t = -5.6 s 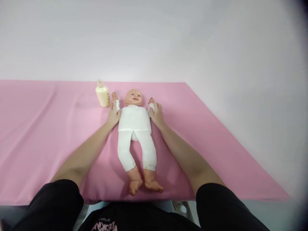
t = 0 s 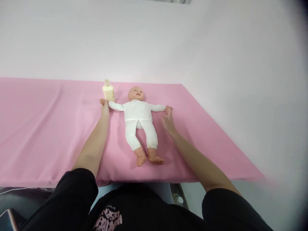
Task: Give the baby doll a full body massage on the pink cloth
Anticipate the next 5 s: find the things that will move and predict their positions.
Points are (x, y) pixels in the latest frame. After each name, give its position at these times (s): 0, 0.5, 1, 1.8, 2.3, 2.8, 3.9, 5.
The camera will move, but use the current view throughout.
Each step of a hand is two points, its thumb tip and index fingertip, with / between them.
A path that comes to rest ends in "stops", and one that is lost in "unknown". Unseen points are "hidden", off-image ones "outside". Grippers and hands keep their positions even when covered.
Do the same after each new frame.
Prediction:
right hand: (162, 113)/(166, 107) (154, 122)/(151, 123) (150, 124)/(146, 132) (170, 152)/(142, 151) (175, 150)/(157, 151) (167, 135)/(154, 142) (153, 118)/(150, 126) (165, 155)/(147, 153)

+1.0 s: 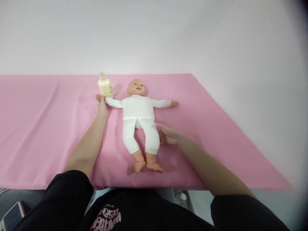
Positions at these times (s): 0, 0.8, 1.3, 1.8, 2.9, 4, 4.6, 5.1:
left hand: (102, 93)/(102, 95) (106, 93)/(104, 98) (106, 95)/(106, 93) (117, 96)/(114, 92) (132, 113)/(137, 109) (105, 97)/(106, 96) (114, 98)/(111, 93) (136, 115)/(136, 108)
right hand: (152, 123)/(147, 131) (172, 159)/(140, 155) (179, 157)/(158, 156) (170, 137)/(155, 144) (154, 116)/(151, 125) (166, 161)/(147, 157) (170, 146)/(154, 149) (157, 114)/(152, 123)

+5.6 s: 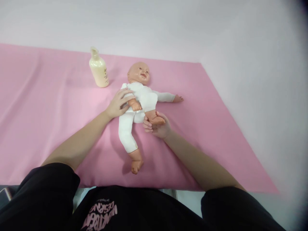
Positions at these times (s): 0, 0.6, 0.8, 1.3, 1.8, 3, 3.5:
left hand: (133, 108)/(135, 100) (133, 107)/(134, 99) (133, 108)/(134, 99) (109, 84)/(105, 81) (98, 83)/(100, 82) (132, 106)/(132, 96) (120, 93)/(116, 84)
right hand: (155, 111)/(148, 119) (153, 111)/(146, 120) (153, 113)/(146, 121) (163, 148)/(147, 150) (165, 162)/(148, 158) (155, 109)/(150, 118) (163, 120)/(151, 129)

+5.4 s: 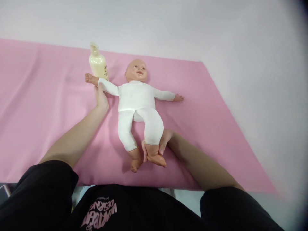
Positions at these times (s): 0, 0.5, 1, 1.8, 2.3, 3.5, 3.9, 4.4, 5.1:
left hand: (98, 81)/(102, 81) (98, 81)/(102, 82) (103, 81)/(103, 81) (129, 101)/(133, 94) (130, 101)/(134, 96) (118, 90)/(114, 80) (97, 81)/(102, 82) (104, 83)/(104, 79) (131, 101)/(131, 92)

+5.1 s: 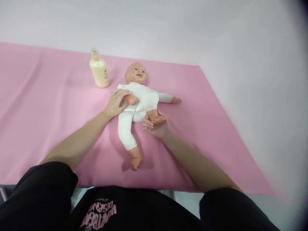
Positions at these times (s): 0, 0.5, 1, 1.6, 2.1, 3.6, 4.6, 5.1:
left hand: (130, 103)/(130, 94) (118, 91)/(114, 82) (96, 83)/(104, 82) (125, 99)/(124, 87) (130, 103)/(132, 96) (122, 95)/(118, 85) (109, 86)/(106, 84) (110, 86)/(107, 83)
right hand: (155, 109)/(149, 117) (158, 125)/(145, 132) (163, 159)/(145, 155) (163, 117)/(152, 127) (154, 109)/(147, 118) (166, 128)/(152, 135) (159, 151)/(146, 155) (163, 144)/(149, 150)

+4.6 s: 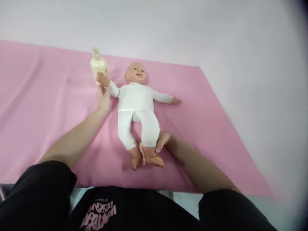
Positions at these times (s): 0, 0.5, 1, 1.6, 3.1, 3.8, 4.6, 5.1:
left hand: (110, 86)/(106, 84) (111, 85)/(107, 83) (129, 101)/(129, 95) (128, 99)/(126, 90) (130, 103)/(129, 95) (102, 82)/(105, 83) (125, 98)/(122, 89) (130, 103)/(131, 96)
right hand: (159, 152)/(146, 155) (163, 145)/(149, 150) (160, 111)/(152, 120) (157, 114)/(148, 122) (159, 107)/(153, 118) (166, 137)/(151, 146) (170, 128)/(155, 138) (153, 109)/(146, 120)

